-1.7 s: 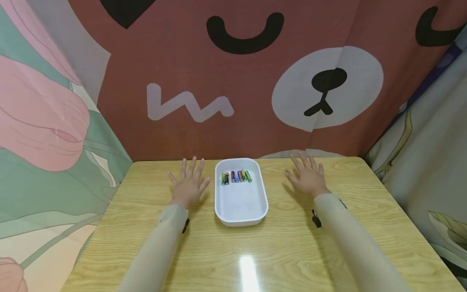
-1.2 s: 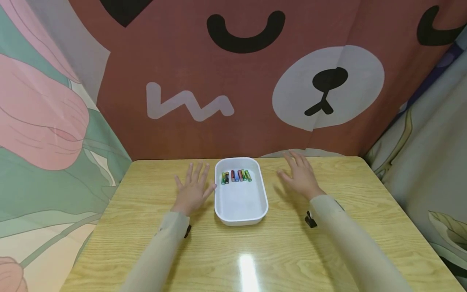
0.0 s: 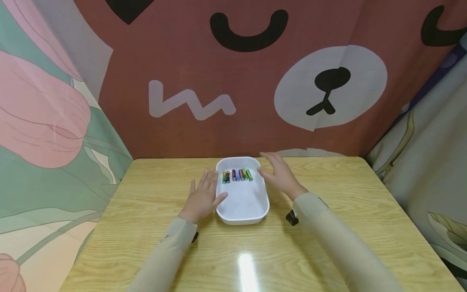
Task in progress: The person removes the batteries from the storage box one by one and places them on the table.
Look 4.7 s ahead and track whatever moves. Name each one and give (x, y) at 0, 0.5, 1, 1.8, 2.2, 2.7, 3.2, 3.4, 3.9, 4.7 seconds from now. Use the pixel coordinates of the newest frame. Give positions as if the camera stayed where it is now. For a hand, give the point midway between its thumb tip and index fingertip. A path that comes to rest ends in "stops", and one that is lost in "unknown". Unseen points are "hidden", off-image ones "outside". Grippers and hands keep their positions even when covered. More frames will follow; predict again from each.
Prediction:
right hand: (261, 161) (254, 161) (249, 164) (247, 169) (247, 169) (247, 173) (249, 175) (249, 175) (247, 175) (246, 178)

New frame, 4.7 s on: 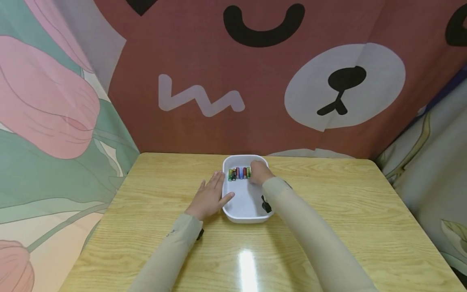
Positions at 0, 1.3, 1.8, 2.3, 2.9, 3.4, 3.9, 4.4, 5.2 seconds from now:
yellow-green and black battery: (249, 172) (251, 172) (254, 172) (260, 172) (269, 172) (275, 174) (281, 177) (280, 184) (277, 192)
right hand: (253, 177) (251, 174) (255, 172) (261, 172) (271, 172) (277, 174) (283, 177) (283, 183) (280, 191)

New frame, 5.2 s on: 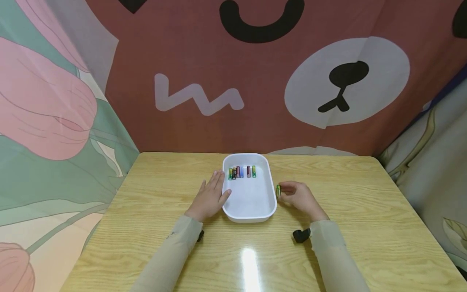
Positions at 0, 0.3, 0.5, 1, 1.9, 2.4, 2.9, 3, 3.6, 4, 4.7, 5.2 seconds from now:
right hand: (281, 190) (280, 191) (280, 192) (279, 193) (279, 193) (279, 192) (281, 187) (282, 185) (280, 176) (277, 172) (265, 162) (260, 162)

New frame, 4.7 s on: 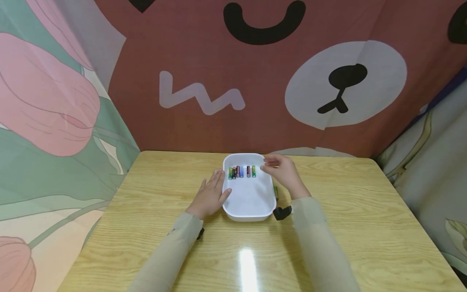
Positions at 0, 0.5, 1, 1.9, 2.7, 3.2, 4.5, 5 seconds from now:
right hand: (265, 162) (259, 162) (255, 163) (252, 166) (253, 173) (255, 173) (250, 176) (248, 172)

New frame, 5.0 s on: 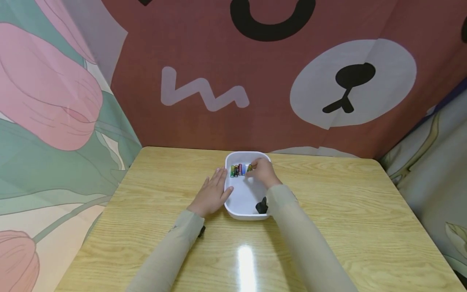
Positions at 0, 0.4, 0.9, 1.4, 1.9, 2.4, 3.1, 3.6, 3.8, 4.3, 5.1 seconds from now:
green and gold battery: (250, 168) (248, 167) (248, 164) (251, 165) (256, 167) (259, 169) (269, 172) (278, 172) (280, 172) (285, 173) (285, 181)
right hand: (250, 171) (249, 169) (249, 166) (252, 167) (257, 168) (260, 170) (271, 172) (279, 173) (282, 172) (287, 174) (287, 181)

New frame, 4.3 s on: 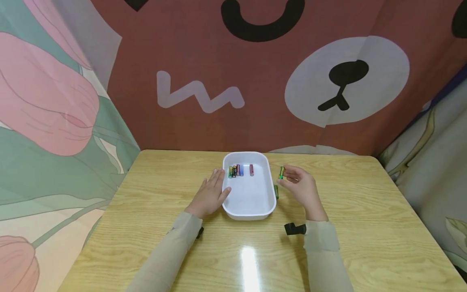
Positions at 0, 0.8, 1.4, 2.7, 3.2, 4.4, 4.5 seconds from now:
green and gold battery: (282, 173) (282, 180) (282, 186) (282, 190) stops
right hand: (284, 174) (285, 180) (284, 186) (284, 191) (284, 191) (286, 185) (286, 183)

